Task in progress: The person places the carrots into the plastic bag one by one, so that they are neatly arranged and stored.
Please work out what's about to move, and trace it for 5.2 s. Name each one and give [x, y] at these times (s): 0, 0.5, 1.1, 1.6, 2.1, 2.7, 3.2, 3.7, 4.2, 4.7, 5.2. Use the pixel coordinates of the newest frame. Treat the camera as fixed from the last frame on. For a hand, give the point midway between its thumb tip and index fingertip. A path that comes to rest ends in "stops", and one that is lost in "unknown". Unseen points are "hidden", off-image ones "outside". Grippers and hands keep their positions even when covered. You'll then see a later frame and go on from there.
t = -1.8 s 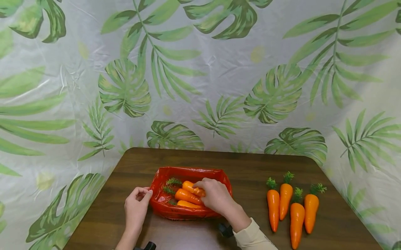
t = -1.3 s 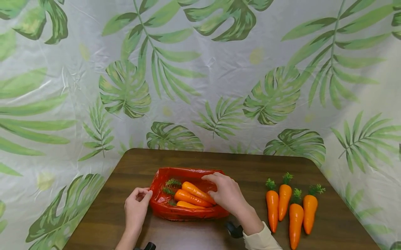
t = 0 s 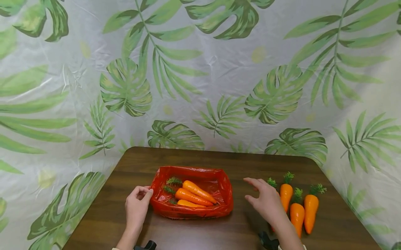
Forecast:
orange toy carrot: [274, 207] [274, 207] [274, 207] [269, 205] [264, 206] [264, 206] [263, 202] [259, 197] [255, 193] [248, 186] [238, 179]
right hand: [246, 187] [257, 192] [266, 193] [266, 195] [264, 196] [265, 196] [264, 192] [261, 189] [257, 186] [252, 180] [242, 174]

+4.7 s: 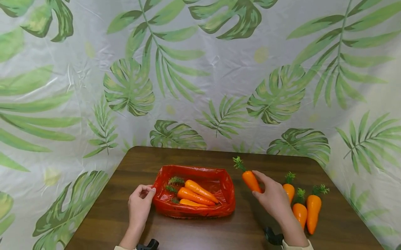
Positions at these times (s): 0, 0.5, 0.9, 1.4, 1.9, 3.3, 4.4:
orange toy carrot: [253, 184] [242, 177] [227, 171] [215, 171] [203, 175] [201, 179] [201, 181]
right hand: [254, 180] [244, 174] [230, 170] [217, 170] [206, 173] stops

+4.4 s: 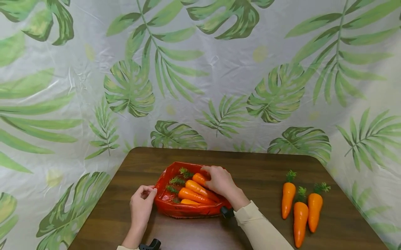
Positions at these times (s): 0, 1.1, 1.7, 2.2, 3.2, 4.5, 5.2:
orange toy carrot: [288, 198] [288, 198] [288, 198] [288, 198] [288, 198] [278, 192] [274, 190]
right hand: [205, 175] [218, 170] [232, 170] [248, 172] [278, 183] [277, 187] [275, 188]

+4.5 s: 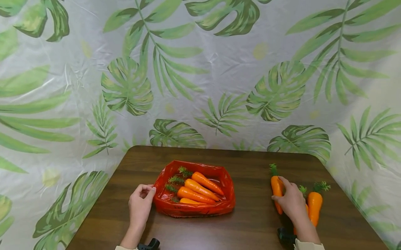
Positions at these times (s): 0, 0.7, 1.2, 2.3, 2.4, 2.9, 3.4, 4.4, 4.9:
orange toy carrot: [278, 192] [274, 190] [271, 187] [260, 175] [258, 174] [253, 170] [244, 166] [220, 168] [209, 172]
right hand: [277, 186] [275, 187] [273, 185] [263, 173] [262, 172] [256, 168] [248, 166] [225, 168] [214, 172]

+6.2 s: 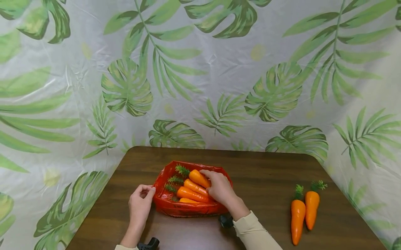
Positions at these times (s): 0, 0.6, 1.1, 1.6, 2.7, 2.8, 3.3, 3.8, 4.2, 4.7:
right hand: [206, 179] [206, 179] [208, 175] [216, 173] [239, 175] [242, 175] [254, 180] [271, 187] [283, 195] [291, 200]

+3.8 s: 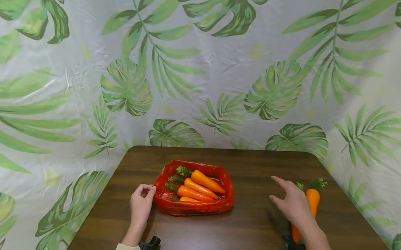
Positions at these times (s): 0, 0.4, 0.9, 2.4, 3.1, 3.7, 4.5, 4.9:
orange toy carrot: [296, 230] [296, 230] [296, 230] [288, 211] [284, 205] [279, 199] [270, 190] [263, 185]
right hand: [271, 186] [283, 193] [291, 198] [285, 200] [281, 196] [277, 191] [268, 182] [260, 178]

